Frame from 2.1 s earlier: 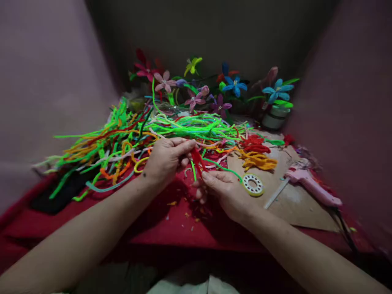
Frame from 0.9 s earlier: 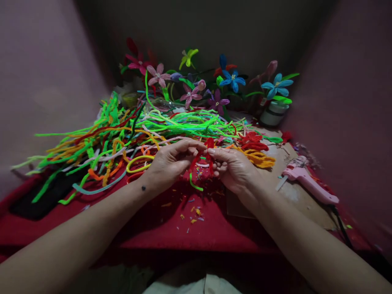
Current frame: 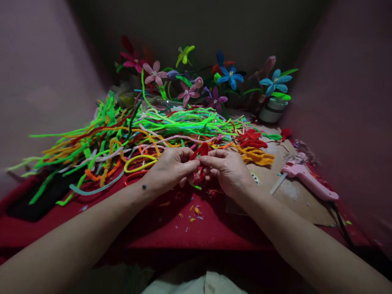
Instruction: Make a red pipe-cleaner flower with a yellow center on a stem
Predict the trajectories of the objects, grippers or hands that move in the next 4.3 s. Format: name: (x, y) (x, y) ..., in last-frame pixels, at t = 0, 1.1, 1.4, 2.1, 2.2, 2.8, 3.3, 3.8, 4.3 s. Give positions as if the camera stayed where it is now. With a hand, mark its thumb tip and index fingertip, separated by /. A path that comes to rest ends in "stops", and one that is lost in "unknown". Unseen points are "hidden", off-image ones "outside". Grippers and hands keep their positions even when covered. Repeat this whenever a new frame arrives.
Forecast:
red pipe-cleaner petal: (202, 158) (205, 157) (210, 152) (208, 153) (207, 153) (205, 157) (204, 160) (205, 160) (207, 160)
left hand: (203, 164)/(199, 170) (206, 158)/(203, 160) (198, 160)/(207, 160) (200, 163)/(202, 164) (198, 162)/(200, 162) (198, 170)/(201, 171) (203, 161)/(203, 154) (209, 167)/(201, 157) (211, 169)/(206, 163)
right hand: (198, 158)/(206, 160) (202, 154)/(205, 159) (208, 150)/(212, 151) (204, 154)/(207, 161) (204, 154)/(208, 161) (200, 157)/(203, 163) (200, 157)/(203, 161) (200, 160)/(208, 162) (205, 154)/(211, 156)

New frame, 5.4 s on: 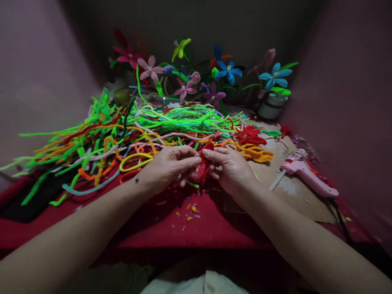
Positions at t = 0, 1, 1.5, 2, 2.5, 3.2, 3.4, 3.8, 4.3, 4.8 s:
red pipe-cleaner petal: (204, 158) (199, 146) (198, 148) (200, 149) (200, 148) (203, 152) (203, 153) (201, 148) (197, 150) (196, 154)
left hand: (203, 160)/(200, 164) (196, 160)/(193, 164) (196, 159)/(193, 164) (199, 160)/(201, 155) (199, 160)/(201, 154) (199, 160)/(197, 164) (198, 161)/(196, 165) (200, 161)/(198, 168) (196, 155)/(195, 153) (197, 160)/(190, 162)
right hand: (200, 152)/(208, 156) (202, 150)/(208, 150) (202, 156)/(199, 156) (201, 158)/(198, 164) (199, 152)/(204, 168) (203, 148)/(202, 155) (203, 149)/(202, 156) (199, 150)/(200, 152) (196, 155)/(195, 163) (194, 162)/(197, 170)

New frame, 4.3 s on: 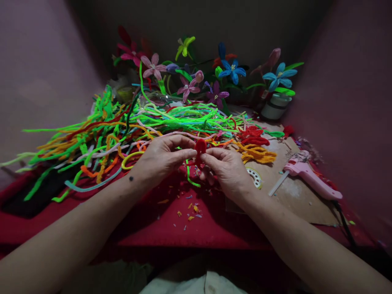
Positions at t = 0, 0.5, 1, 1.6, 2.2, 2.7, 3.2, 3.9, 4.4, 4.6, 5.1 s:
red pipe-cleaner petal: (200, 149) (199, 153) (195, 157) (196, 159) (195, 166) (193, 166) (203, 153) (206, 149) (204, 152) stops
left hand: (199, 154)/(198, 152) (200, 159)/(192, 161) (200, 163)/(193, 164) (202, 157)/(199, 157) (197, 157)/(194, 161) (198, 162)/(195, 167) (201, 167)/(196, 170) (206, 162)/(204, 159) (209, 169)/(206, 170) (209, 171)/(209, 172) (202, 158)/(198, 158)
right hand: (199, 154)/(198, 162) (197, 161)/(200, 169) (196, 166)/(198, 177) (194, 165)/(195, 175) (193, 170)/(195, 180) (192, 172)/(193, 184) (199, 156)/(204, 168) (200, 153)/(207, 163) (200, 157)/(212, 167) (201, 158)/(211, 167) (199, 162)/(207, 172)

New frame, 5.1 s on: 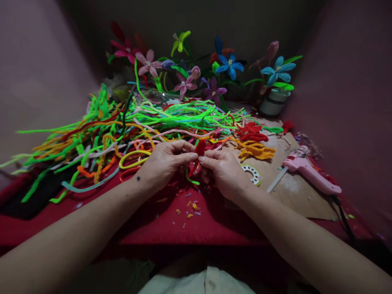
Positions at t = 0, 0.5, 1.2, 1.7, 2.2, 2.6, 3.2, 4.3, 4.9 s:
red pipe-cleaner petal: (200, 152) (199, 151) (200, 151) (197, 153) (193, 155) (194, 155) (191, 152) (193, 162) (192, 165)
left hand: (200, 156)/(196, 156) (202, 156)/(197, 156) (205, 160)/(201, 154) (199, 163)/(200, 159) (195, 167)/(199, 161) (197, 164)/(198, 163) (198, 157)/(200, 154) (198, 150)/(194, 151) (200, 154)/(193, 160)
right hand: (197, 160)/(205, 170) (199, 156)/(203, 162) (202, 160)/(202, 162) (201, 162)/(202, 164) (198, 164)/(200, 165) (199, 165)/(200, 168) (194, 163)/(195, 173) (193, 165)/(199, 174) (188, 165)/(201, 175)

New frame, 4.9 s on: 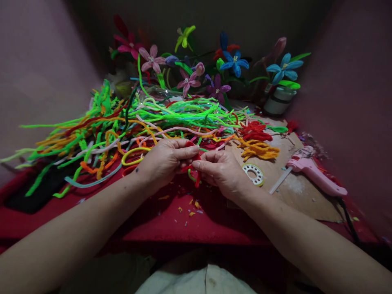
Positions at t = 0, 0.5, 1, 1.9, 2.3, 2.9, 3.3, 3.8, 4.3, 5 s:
red pipe-cleaner petal: (195, 163) (194, 161) (200, 152) (203, 147) (203, 148) (204, 153) stops
left hand: (204, 152)/(196, 158) (203, 149)/(197, 154) (204, 159)/(195, 165) (207, 161)/(203, 159) (205, 162)/(200, 166) (203, 156)/(199, 162) (201, 158)/(194, 161) (201, 157)/(192, 164) (202, 158)/(193, 162) (201, 159)/(195, 159)
right hand: (191, 163)/(204, 173) (201, 169)/(199, 172) (198, 155)/(205, 166) (202, 152)/(210, 159) (204, 152)/(209, 154) (204, 154)/(214, 156) (202, 155)/(204, 155) (202, 151)/(205, 154) (202, 153)/(203, 153) (201, 155)/(203, 155)

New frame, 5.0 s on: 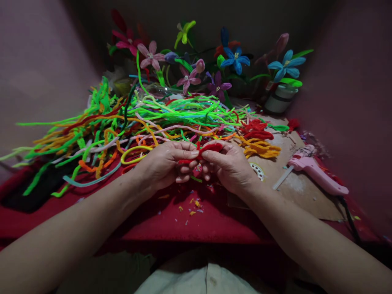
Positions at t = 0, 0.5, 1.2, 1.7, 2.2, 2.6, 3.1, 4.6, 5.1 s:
red pipe-cleaner petal: (203, 152) (202, 152) (205, 151) (201, 139) (200, 138) (200, 142) (200, 142) (205, 146) (208, 146)
left hand: (201, 157)/(195, 158) (202, 155)/(198, 157) (204, 152)/(194, 156) (198, 143)/(189, 151) (197, 143)/(190, 150) (201, 147)/(194, 156) (201, 152)/(197, 159) (199, 144)/(194, 147) (205, 154)/(203, 151)
right hand: (201, 154)/(204, 154) (201, 150)/(202, 153) (212, 138)/(210, 151) unknown

